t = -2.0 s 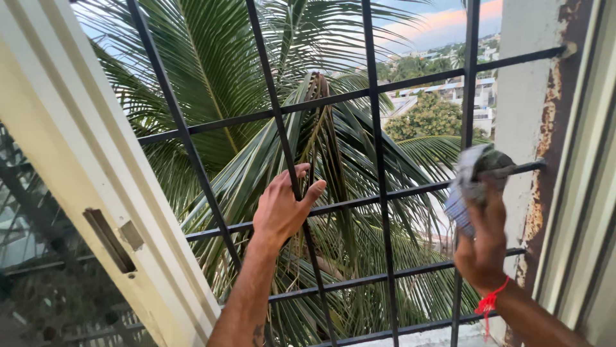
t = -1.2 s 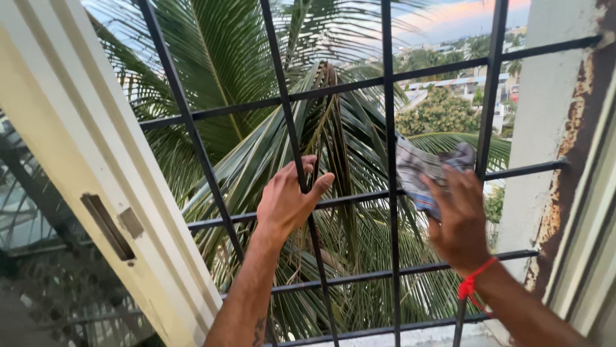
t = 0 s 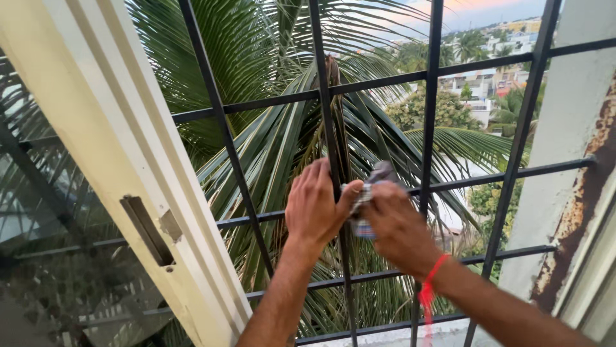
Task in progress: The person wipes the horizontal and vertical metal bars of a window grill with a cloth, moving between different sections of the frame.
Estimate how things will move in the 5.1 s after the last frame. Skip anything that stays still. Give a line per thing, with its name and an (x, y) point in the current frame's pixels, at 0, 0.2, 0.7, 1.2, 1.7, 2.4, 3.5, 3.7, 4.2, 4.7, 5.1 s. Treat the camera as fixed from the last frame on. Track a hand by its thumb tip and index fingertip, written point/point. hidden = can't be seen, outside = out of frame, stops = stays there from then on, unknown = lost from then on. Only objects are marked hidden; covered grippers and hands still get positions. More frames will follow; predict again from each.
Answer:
grey and blue checked cloth: (371, 196) (387, 186) (391, 243) (318, 196) (302, 195) (343, 255) (327, 273) (335, 273) (364, 288) (370, 266) (369, 268)
left hand: (362, 182)/(329, 161) (369, 189)/(328, 158) (419, 269)/(380, 212) (306, 199)/(310, 173) (326, 200)/(318, 183) (331, 240)/(322, 230) (333, 287)/(321, 260) (327, 282)/(329, 264) (377, 294)/(376, 277) (385, 278)/(387, 247) (403, 271)/(401, 246)
right hand: (375, 218)/(362, 195) (402, 218)/(379, 188) (401, 253)/(382, 222) (449, 182)/(456, 159) (438, 190)/(439, 175) (442, 187)/(440, 176) (443, 186)/(442, 174) (437, 187)/(437, 175) (438, 189)/(438, 175) (435, 191)/(438, 176) (442, 190)/(440, 175)

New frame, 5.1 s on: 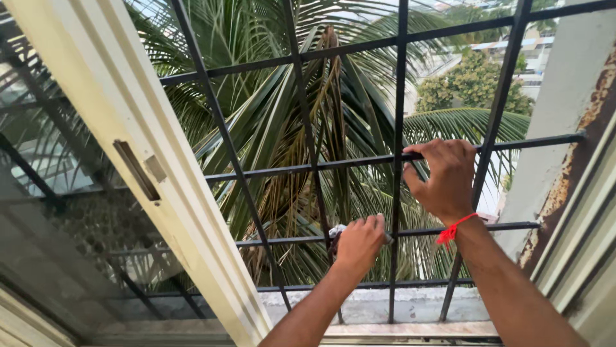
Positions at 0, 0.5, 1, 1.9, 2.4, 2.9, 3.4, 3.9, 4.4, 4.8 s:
grey and blue checked cloth: (345, 236) (360, 241) (375, 273) (424, 224) (424, 225) (431, 222) (451, 242) (511, 225) (497, 230) (487, 250)
left hand: (376, 242)/(376, 219) (375, 237)/(366, 230) (358, 242)/(359, 228) (343, 248)/(318, 232) (345, 248)/(316, 241) (342, 246)/(314, 240) (342, 246)/(316, 238) stops
right hand: (407, 166)/(407, 152) (403, 187)/(408, 156) (376, 273)/(374, 241) (409, 236)/(407, 221) (399, 249)/(401, 226) (416, 245)/(415, 224) (461, 266)/(453, 251) (490, 247)/(486, 222) (485, 244)/(486, 218) (486, 251)/(495, 238)

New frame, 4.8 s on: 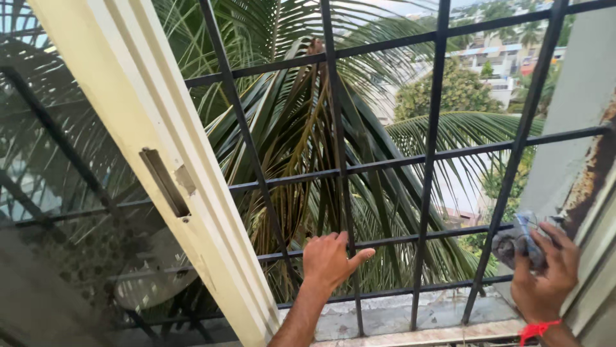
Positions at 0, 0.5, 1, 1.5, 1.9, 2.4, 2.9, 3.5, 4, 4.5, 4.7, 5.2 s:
grey and blue checked cloth: (520, 243) (490, 259) (476, 250) (472, 254) (478, 280) (496, 263) (437, 276) (416, 249) (412, 249) (378, 286) (375, 286) (354, 267)
left hand: (373, 252)/(341, 243) (374, 266)/(347, 234) (369, 296)/(345, 265) (368, 288)/(340, 259) (369, 289)/(341, 261) (371, 292)/(340, 261) (371, 293)/(339, 261) (371, 295)/(339, 261) (370, 298)/(338, 262) (369, 309)/(340, 260) (363, 317)/(340, 269) (346, 312)/(326, 282)
right hand: (518, 244)/(527, 230) (486, 283)/(479, 259) (469, 276)/(465, 254) (471, 282)/(458, 258) (482, 295)/(469, 276) (490, 278)/(488, 258) (437, 296)/(428, 275) (412, 274)/(408, 254) (410, 271)/(401, 249) (383, 306)/(372, 287) (376, 304)/(362, 287) (356, 290)/(349, 270)

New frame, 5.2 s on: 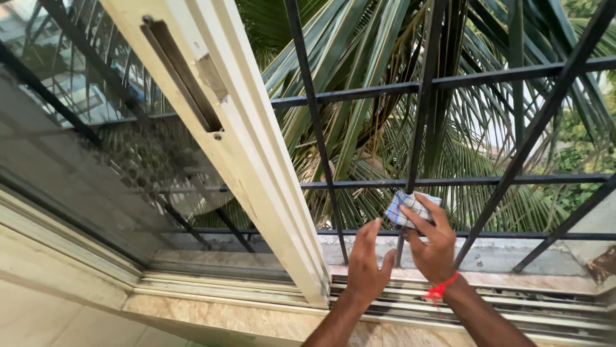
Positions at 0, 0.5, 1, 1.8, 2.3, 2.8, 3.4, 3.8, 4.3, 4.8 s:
grey and blue checked cloth: (410, 209) (386, 238) (339, 218) (430, 216) (550, 205) (502, 153) (568, 172) outside outside outside
left hand: (393, 253)/(376, 220) (389, 254)/(377, 233) (363, 272)/(333, 240) (424, 230)/(419, 219) (488, 180)/(485, 168) (459, 74)/(406, 38) (466, 83)/(411, 61) (463, 85)/(411, 65) (460, 88)/(412, 68) (465, 88)/(411, 87)
right hand: (408, 232)/(404, 212) (389, 257)/(383, 234) (347, 238)/(339, 223) (433, 248)/(458, 208) (556, 209)/(566, 183) (480, 181)/(501, 141) (563, 197)/(577, 183) outside outside outside

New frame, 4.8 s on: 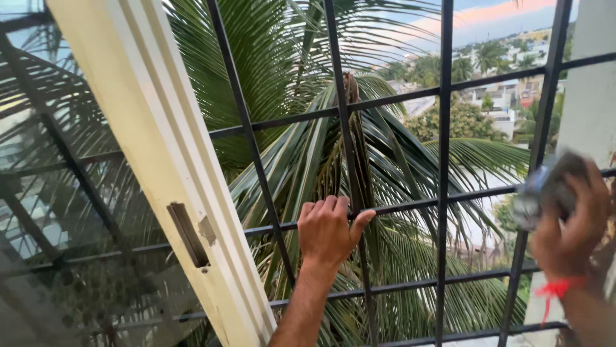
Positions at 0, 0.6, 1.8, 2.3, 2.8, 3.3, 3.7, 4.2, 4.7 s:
grey and blue checked cloth: (549, 190) (526, 146) (529, 182) (433, 180) (430, 165) (441, 154) (423, 159) (356, 195) (353, 201)
left hand: (374, 211)/(343, 207) (372, 216)/(338, 170) (369, 188)/(338, 142) (371, 187)/(341, 142) (368, 186)/(338, 141) (370, 189)/(339, 143) (368, 201)/(336, 144) (363, 212)/(325, 157) (362, 217)/(327, 160)
right hand: (545, 200)/(563, 181) (515, 160)/(533, 124) (533, 189)/(539, 158) (437, 196)/(435, 165) (433, 191)/(421, 167) (435, 178)/(419, 158) (416, 182)/(406, 159) (363, 213)/(349, 195) (361, 211)/(345, 192)

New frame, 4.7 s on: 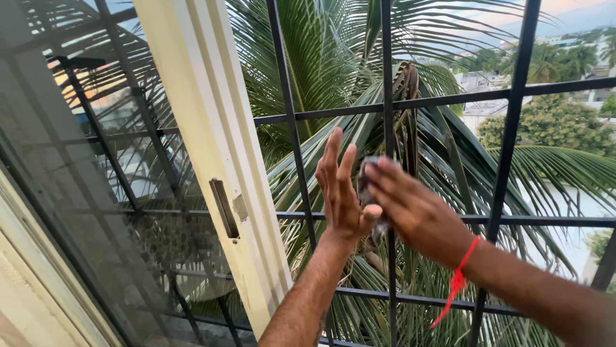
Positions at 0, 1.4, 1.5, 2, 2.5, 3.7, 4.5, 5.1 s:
grey and blue checked cloth: (375, 191) (452, 108) (450, 126) (465, 108) (454, 118) outside outside outside
left hand: (376, 205)/(349, 144) (416, 203)/(389, 141) (417, 202)/(389, 142) (417, 174)/(387, 123) (412, 153)/(383, 102) (422, 142)/(388, 90) (438, 134)/(427, 86) (437, 199)/(429, 159)
right hand: (383, 202)/(368, 180) (436, 139)/(413, 120) (433, 152)/(413, 128) (448, 132)/(430, 100) (438, 154)/(412, 127) outside outside outside/(615, 219)

